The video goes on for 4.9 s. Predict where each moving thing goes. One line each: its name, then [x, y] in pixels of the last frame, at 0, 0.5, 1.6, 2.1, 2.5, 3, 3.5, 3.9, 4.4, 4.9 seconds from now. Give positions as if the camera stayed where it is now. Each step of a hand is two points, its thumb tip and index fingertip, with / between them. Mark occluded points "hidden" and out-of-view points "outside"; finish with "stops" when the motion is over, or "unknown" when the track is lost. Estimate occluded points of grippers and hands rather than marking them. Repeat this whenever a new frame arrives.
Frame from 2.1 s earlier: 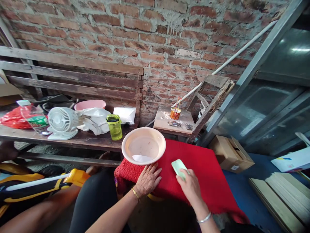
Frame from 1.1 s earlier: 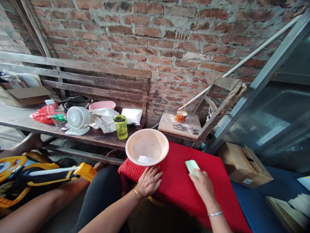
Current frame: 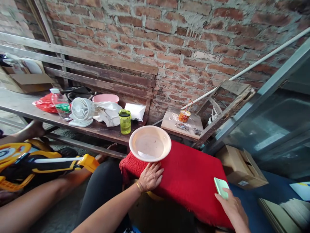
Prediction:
light green scrub brush: [222, 188] [185, 158] [233, 179] [179, 154] [176, 149] [173, 143] [230, 167] [186, 147] [202, 153] [210, 159]
right hand: [215, 189]/[219, 188] [186, 165]/[187, 161] [227, 175]/[226, 173] [181, 159]/[182, 155] unknown

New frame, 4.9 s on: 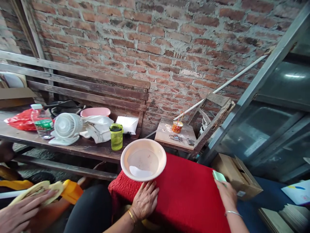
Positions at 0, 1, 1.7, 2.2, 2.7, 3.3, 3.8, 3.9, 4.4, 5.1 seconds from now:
light green scrub brush: [206, 170] [229, 185] [220, 184] [225, 189] [201, 185] [170, 181] [230, 206] [244, 212] [244, 215] [189, 204]

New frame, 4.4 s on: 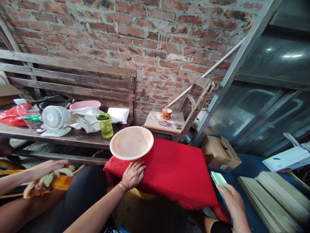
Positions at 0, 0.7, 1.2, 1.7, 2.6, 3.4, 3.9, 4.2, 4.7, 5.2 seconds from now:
light green scrub brush: [219, 181] [173, 176] [213, 188] [218, 182] [212, 188] [156, 174] [194, 180] [162, 175] [168, 178] [191, 187]
left hand: [141, 171]/[146, 167] [141, 171]/[146, 166] [142, 171]/[147, 167] [142, 171]/[147, 167] [142, 171]/[147, 167] [145, 172]/[148, 167] [144, 171]/[147, 169] [140, 170]/[143, 171] [138, 167]/[140, 168] [136, 167]/[138, 168]
right hand: [220, 184]/[222, 186] [174, 185]/[175, 179] [214, 193]/[217, 195] [217, 183]/[219, 187] [213, 196]/[215, 194] [156, 180]/[159, 178] [190, 186]/[195, 186] [161, 183]/[164, 180] [167, 186]/[170, 184] [186, 188]/[190, 190]

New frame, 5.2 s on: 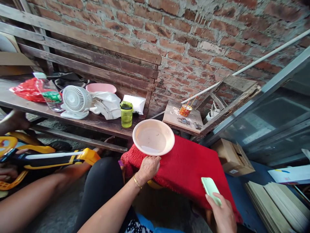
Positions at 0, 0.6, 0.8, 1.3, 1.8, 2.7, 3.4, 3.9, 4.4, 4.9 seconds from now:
light green scrub brush: [211, 190] [224, 202] [229, 207] [212, 204] [173, 172] [166, 173] [171, 169] [220, 185] [169, 175] [181, 170]
left hand: [156, 162]/[158, 163] [158, 162]/[160, 163] [159, 163]/[161, 163] [159, 162]/[161, 163] [159, 160]/[163, 157] stops

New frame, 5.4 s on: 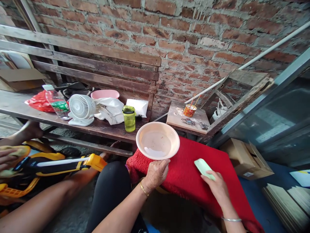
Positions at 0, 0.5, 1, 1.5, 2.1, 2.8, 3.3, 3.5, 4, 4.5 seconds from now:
light green scrub brush: [204, 169] [195, 175] [245, 198] [213, 187] [177, 187] [206, 198] [226, 201] [253, 217] [203, 182] [200, 174]
left hand: [164, 165]/[169, 162] [167, 168]/[172, 165] [169, 169]/[173, 166] [168, 169]/[173, 165] [168, 167]/[173, 164] [169, 169]/[174, 165] [168, 169]/[174, 165] [168, 169]/[173, 166] [169, 171]/[174, 169] [171, 175]/[176, 172]
right hand: [205, 175]/[206, 174] [197, 183]/[198, 182] [239, 198]/[241, 202] [214, 197]/[215, 196] [184, 200]/[182, 194] [210, 211]/[209, 206] [225, 209]/[227, 208] [248, 217]/[251, 220] [205, 192]/[205, 190] [201, 182]/[202, 182]

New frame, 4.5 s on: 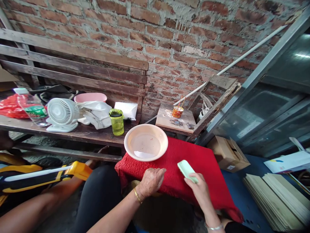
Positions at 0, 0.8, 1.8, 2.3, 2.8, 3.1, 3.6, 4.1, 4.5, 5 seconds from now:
light green scrub brush: [187, 171] [235, 189] [221, 191] [227, 189] [232, 188] [236, 187] [221, 187] [193, 163] [200, 161] [172, 141]
left hand: [160, 175]/[165, 171] [154, 170]/[159, 166] [151, 169]/[155, 166] [150, 169]/[154, 166] [151, 169]/[155, 166] [151, 170]/[155, 166] [151, 170]/[156, 167] [152, 171]/[157, 168] [154, 172]/[158, 169] [153, 169]/[158, 168]
right hand: [188, 178]/[189, 178] [232, 191]/[233, 194] [225, 200]/[223, 196] unknown

